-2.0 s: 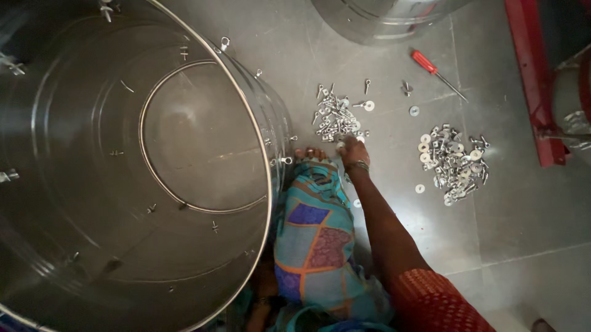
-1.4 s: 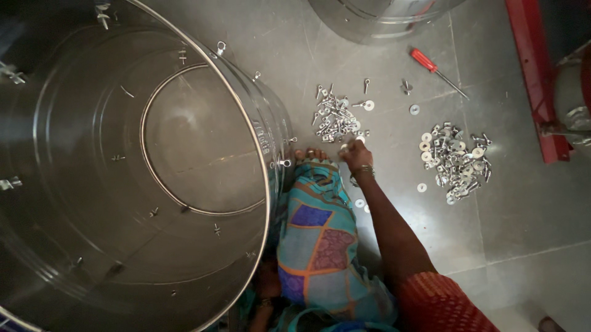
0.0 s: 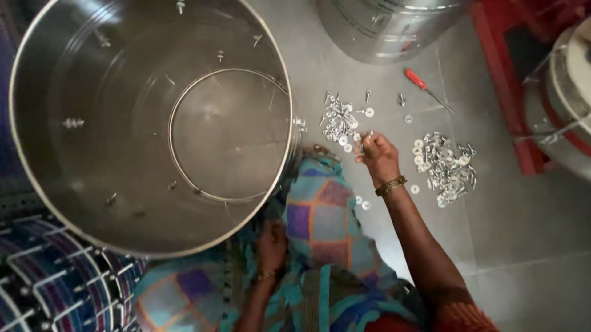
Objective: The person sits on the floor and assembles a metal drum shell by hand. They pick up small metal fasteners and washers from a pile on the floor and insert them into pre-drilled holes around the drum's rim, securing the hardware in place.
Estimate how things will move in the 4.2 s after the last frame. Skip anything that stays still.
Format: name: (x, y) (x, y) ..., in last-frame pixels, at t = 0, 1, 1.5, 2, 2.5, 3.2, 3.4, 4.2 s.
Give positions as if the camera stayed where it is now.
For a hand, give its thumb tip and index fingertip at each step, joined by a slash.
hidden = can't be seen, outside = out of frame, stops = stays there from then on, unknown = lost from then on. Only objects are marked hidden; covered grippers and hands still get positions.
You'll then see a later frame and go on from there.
steel drum shell: (157, 124) (157, 124) (157, 124) (157, 124) (157, 124) (225, 123) (220, 124) (219, 144)
metal eye bolt: (369, 135) (267, 265) (253, 276) hidden hidden (260, 244) (261, 235) (248, 227)
flat metal washer: hidden (274, 274) (269, 261) hidden hidden hidden (269, 223) hidden
left hand: (281, 226)/(280, 224) (260, 268)/(259, 264) (249, 278)/(243, 276) (265, 262)/(262, 258) (265, 250)/(264, 247) (260, 255)/(259, 247) (261, 245)/(260, 238) (249, 237)/(248, 232)
right hand: (364, 140)/(359, 139) (272, 263)/(261, 262) (275, 264)/(259, 251) (276, 261)/(244, 259) (276, 279)/(237, 273) (279, 213)/(291, 192) (255, 239)/(273, 218) (242, 260)/(257, 239)

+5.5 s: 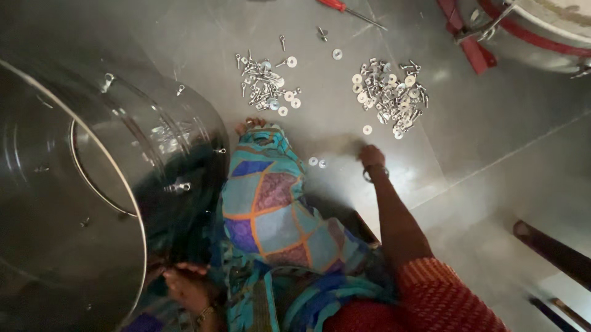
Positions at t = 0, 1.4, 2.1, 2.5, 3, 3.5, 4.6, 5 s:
metal eye bolt: hidden hidden (159, 267) (160, 264) (171, 260) (173, 256) (170, 265) (172, 263)
left hand: (160, 276)/(181, 261) (179, 290)/(191, 284) (153, 279)/(176, 260) (165, 271)/(178, 256) (173, 268)/(188, 255) (175, 265)/(188, 251) (171, 275)/(185, 256) (173, 274)/(187, 255)
right hand: (359, 153)/(360, 151) (291, 85)/(291, 81) (267, 120)/(268, 118) outside (145, 269)/(137, 272) (153, 287)/(152, 282) (156, 269)/(163, 264) (158, 260)/(165, 256)

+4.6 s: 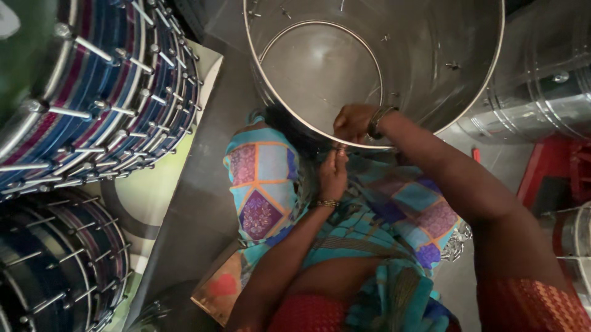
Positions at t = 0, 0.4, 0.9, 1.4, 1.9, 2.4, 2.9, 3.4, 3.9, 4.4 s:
right hand: (340, 139)/(341, 142) (348, 137)/(344, 141) (337, 141)/(346, 145) (332, 122)/(341, 135) (330, 113)/(335, 120) (335, 108)/(341, 113) (332, 110)/(347, 123) (332, 115)/(346, 136) (348, 144)/(355, 143) (347, 145)/(346, 141)

